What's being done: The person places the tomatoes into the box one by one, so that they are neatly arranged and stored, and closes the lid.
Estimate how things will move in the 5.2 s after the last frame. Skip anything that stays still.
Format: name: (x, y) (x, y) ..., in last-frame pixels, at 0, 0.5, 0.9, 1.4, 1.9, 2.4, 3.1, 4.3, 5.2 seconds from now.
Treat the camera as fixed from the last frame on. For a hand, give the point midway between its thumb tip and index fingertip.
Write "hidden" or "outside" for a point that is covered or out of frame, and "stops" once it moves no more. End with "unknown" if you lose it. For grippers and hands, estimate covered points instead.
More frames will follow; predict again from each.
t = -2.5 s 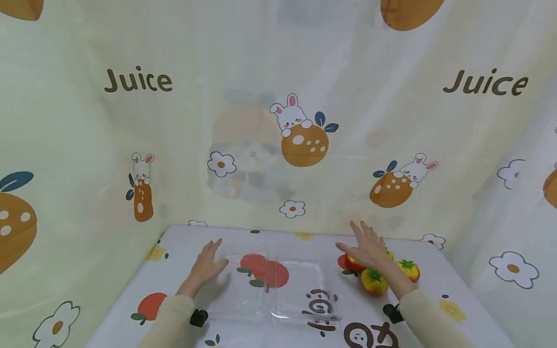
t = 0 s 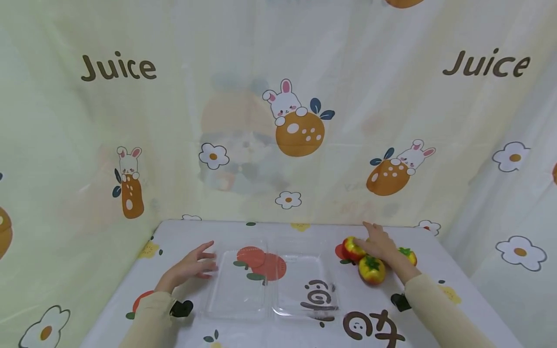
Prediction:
yellow-red tomato: (379, 245) (379, 245) (379, 245) (379, 245) (375, 245) (375, 245) (379, 238) (334, 229) (297, 245)
left hand: (226, 250) (226, 237) (230, 239) (232, 236) (234, 238) (235, 240) stops
right hand: (365, 230) (371, 230) (376, 231) (375, 233) (379, 236) (380, 241) (384, 231) (338, 223) (304, 241)

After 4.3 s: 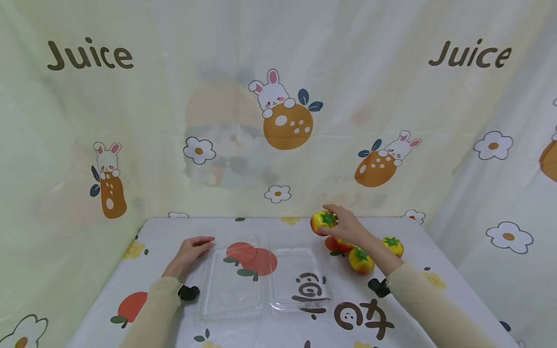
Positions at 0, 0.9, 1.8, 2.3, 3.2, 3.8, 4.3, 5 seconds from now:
yellow-red tomato: (324, 222) (287, 240) (285, 253) (285, 257) (284, 253) stops
right hand: (328, 217) (294, 235) (290, 247) (291, 251) (290, 245) (299, 238) (325, 225) (381, 234)

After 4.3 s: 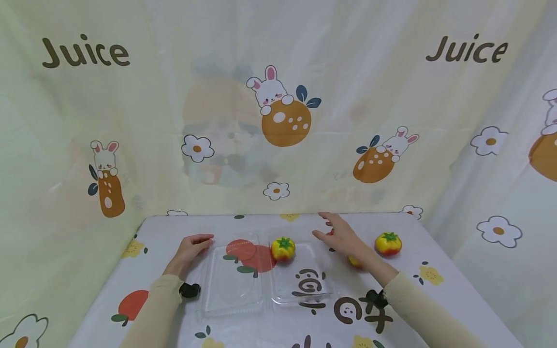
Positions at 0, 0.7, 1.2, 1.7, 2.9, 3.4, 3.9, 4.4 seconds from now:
yellow-red tomato: (388, 245) (388, 245) (387, 243) (388, 243) (338, 223) (313, 238) (306, 244) (307, 245)
right hand: (324, 221) (380, 230) (393, 237) (393, 236) (344, 218) (319, 231) (312, 238) (313, 241)

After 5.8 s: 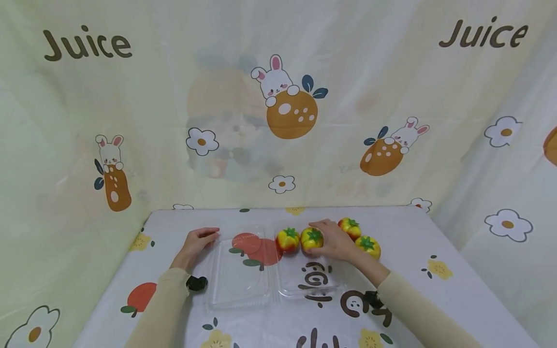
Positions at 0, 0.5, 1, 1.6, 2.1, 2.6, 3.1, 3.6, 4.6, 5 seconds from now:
yellow-red tomato: (367, 248) (367, 248) (367, 248) (369, 248) (370, 243) (355, 235) (325, 245) (296, 259) (293, 269) (293, 270)
right hand: (317, 235) (351, 222) (370, 237) (369, 243) (371, 237) (357, 230) (329, 240) (300, 255) (305, 253) (319, 235)

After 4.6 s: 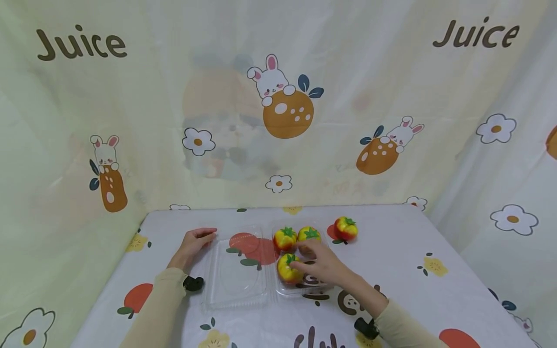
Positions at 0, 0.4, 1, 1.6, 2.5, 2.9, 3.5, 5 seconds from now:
yellow-red tomato: (346, 229) (346, 229) (346, 229) (346, 228) (348, 229) (348, 228) (339, 235) (319, 265)
right hand: (302, 252) (316, 234) (352, 215) (359, 220) (358, 222) (357, 220) (346, 228) (324, 258)

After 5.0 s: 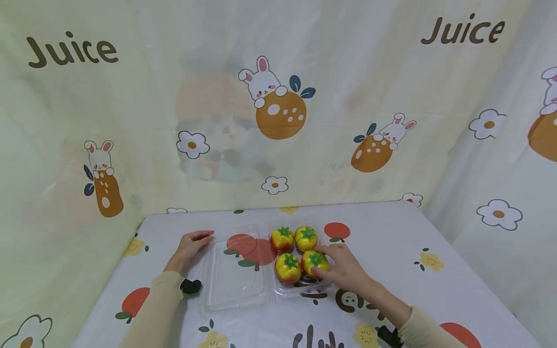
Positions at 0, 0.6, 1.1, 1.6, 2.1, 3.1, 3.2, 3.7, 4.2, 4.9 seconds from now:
clear plastic clamshell box: (268, 267) (268, 267) (268, 267) (268, 266) (268, 264) (270, 263) (271, 262) (279, 257) (288, 253) (299, 250)
left hand: (224, 233) (225, 232) (221, 231) (215, 230) (213, 225) (210, 200) (211, 197) (223, 187) (242, 183) (272, 189)
right hand: (320, 256) (319, 257) (320, 253) (320, 248) (321, 248) (322, 244) (323, 244) (327, 243) (329, 242) (335, 239)

